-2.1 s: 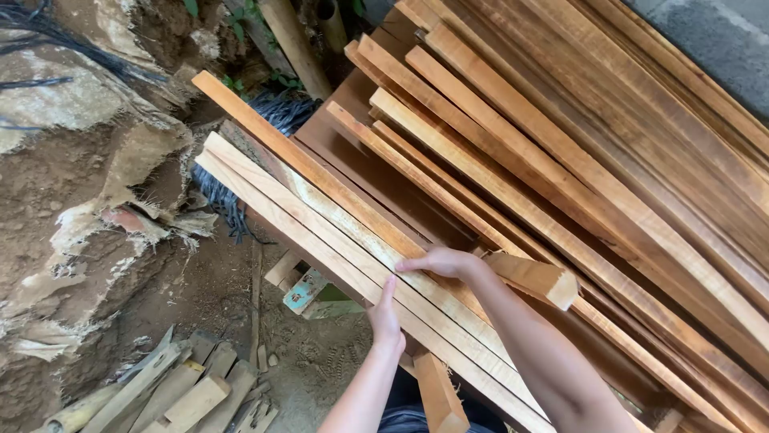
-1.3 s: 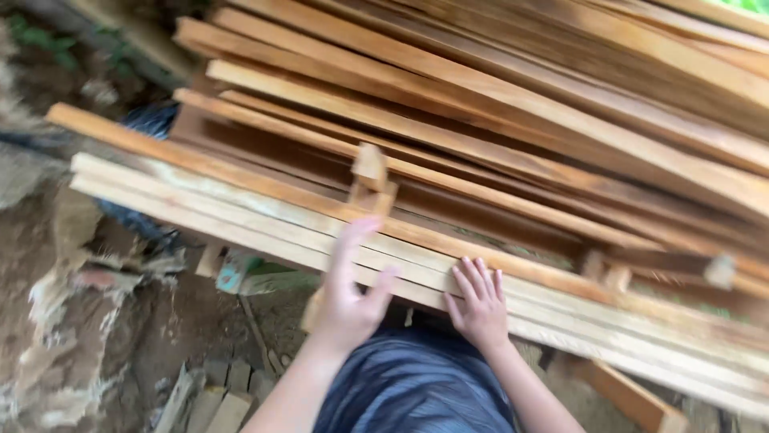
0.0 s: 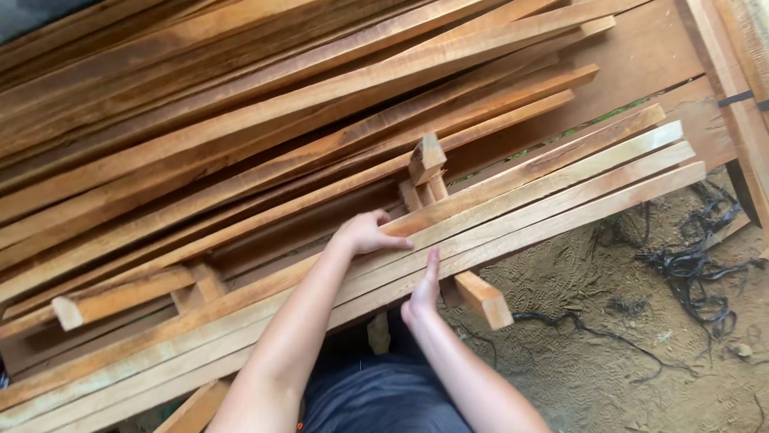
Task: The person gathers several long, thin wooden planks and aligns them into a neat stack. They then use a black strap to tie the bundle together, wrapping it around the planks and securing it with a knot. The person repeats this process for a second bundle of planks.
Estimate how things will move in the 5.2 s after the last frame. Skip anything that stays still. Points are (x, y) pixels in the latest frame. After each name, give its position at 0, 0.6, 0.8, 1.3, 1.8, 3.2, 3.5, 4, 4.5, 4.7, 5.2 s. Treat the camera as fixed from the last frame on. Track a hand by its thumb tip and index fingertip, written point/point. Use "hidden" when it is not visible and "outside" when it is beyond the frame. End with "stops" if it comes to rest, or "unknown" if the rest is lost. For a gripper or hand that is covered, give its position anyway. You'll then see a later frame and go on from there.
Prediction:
bundle of long thin wooden planks: (306, 301) (322, 301) (318, 302) (314, 284) (309, 293) (284, 297) (277, 294) (268, 287) (265, 280) stops
left hand: (409, 247)/(386, 220) (276, 340)/(293, 335) (257, 341)/(276, 325) (250, 324)/(271, 310) (299, 348)/(242, 312) (103, 399)/(144, 361) (108, 402)/(144, 364) (103, 392)/(147, 375) (132, 384)/(158, 371) (125, 422)/(135, 413) outside
right hand: (439, 253)/(425, 250) (420, 271)/(408, 264) (418, 271)/(410, 260) (418, 259)/(408, 255) (293, 351)/(271, 292) (81, 376)/(130, 322) (56, 387)/(107, 353) (59, 388)/(109, 348) (56, 381)/(57, 338) outside (49, 430)/(64, 418)

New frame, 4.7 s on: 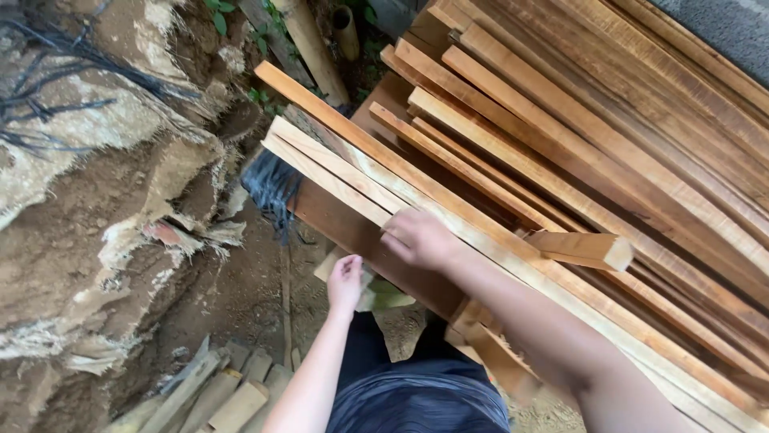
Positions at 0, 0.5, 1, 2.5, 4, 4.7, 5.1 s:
black plastic tying strap: hidden hidden (307, 209) (452, 255) (428, 288) (447, 295) (455, 301)
left hand: (359, 260)/(359, 258) (286, 204)/(293, 194) (292, 201)/(302, 189) (405, 259)/(420, 243) (425, 279)/(447, 276) (443, 321)/(441, 316) (438, 314)/(434, 299)
right hand: (387, 240)/(386, 230) (315, 198)/(320, 199) (323, 194)/(326, 205) (477, 208)/(473, 213) (480, 216)/(483, 220) (524, 232)/(526, 220) (508, 224)/(510, 226)

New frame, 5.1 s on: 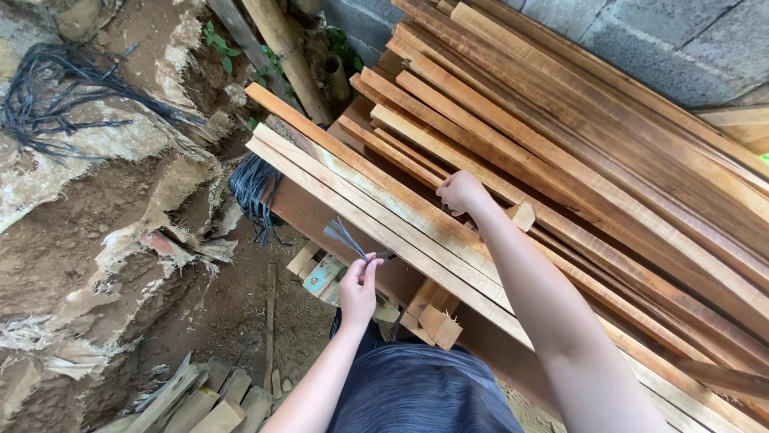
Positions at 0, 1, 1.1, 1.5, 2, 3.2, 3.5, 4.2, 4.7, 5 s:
black plastic tying strap: (390, 257) (417, 223) (414, 228) (415, 211) (431, 213) (419, 224) (420, 223) (430, 214) (423, 211) (422, 215)
left hand: (372, 263)/(371, 252) (411, 229)/(412, 224) (417, 228)/(420, 224) (412, 218)/(413, 216) (430, 225)/(431, 221) (445, 195)/(443, 197) (441, 199)/(437, 197) (431, 218)/(428, 213) (424, 204)/(420, 209) (430, 212)/(424, 217)
right hand: (439, 193)/(442, 196) (424, 203)/(418, 206) (418, 210)/(411, 213) (427, 216)/(425, 199) (429, 209)/(428, 206) (430, 211)/(429, 208) (435, 207)/(430, 205) (441, 198)/(433, 207) (431, 210)/(435, 204) (435, 212)/(433, 203)

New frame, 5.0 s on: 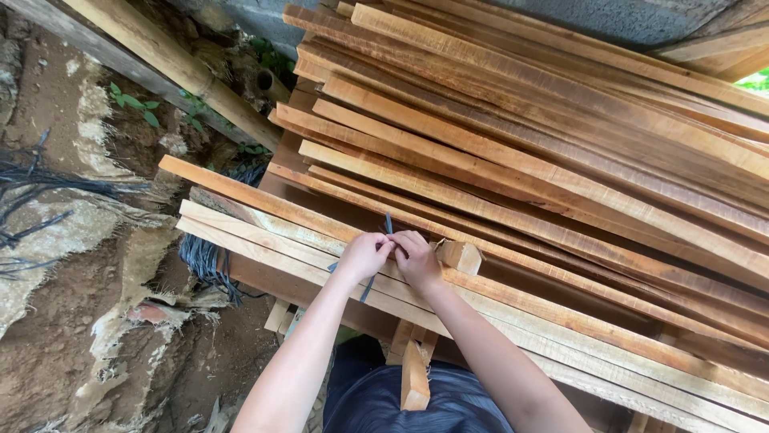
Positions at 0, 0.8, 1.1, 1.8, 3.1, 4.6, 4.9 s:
black plastic tying strap: (383, 250) (384, 245) (383, 252) (390, 242) (384, 235) (386, 243) (386, 244)
left hand: (392, 243)/(388, 247) (386, 241)/(382, 239) (387, 241)/(384, 240) (387, 240)/(377, 258) (377, 229)/(375, 233) (387, 237)/(385, 256) (388, 235)/(384, 253)
right hand: (394, 245)/(390, 237) (397, 244)/(397, 233) (392, 247)/(393, 234) (396, 224)/(394, 226) (390, 213)/(388, 225) (393, 209)/(392, 221) (390, 227)/(392, 230)

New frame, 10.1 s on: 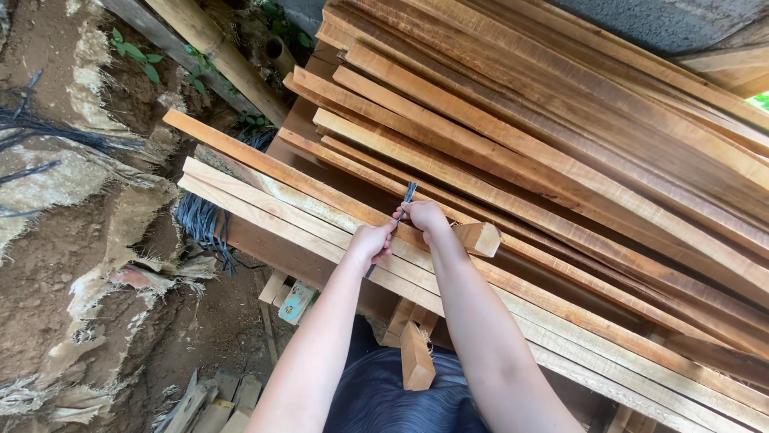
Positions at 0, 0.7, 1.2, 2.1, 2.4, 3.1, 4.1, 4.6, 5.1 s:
black plastic tying strap: (395, 224) (393, 224) (386, 237) (395, 233) stops
left hand: (394, 220)/(388, 237) (388, 228)/(390, 247) (367, 252)/(371, 275) (359, 184)/(360, 201) (400, 164)/(400, 186) (390, 217)/(389, 215) (395, 218)/(392, 220) (398, 219)/(394, 221) (403, 213)/(395, 217)
right hand: (403, 202)/(398, 207) (397, 209)/(395, 215) (399, 206)/(396, 212) (400, 201)/(401, 208) (399, 210)/(391, 219) (398, 213)/(391, 216) (401, 220)/(400, 211) (403, 224)/(401, 226) (399, 223)/(399, 226)

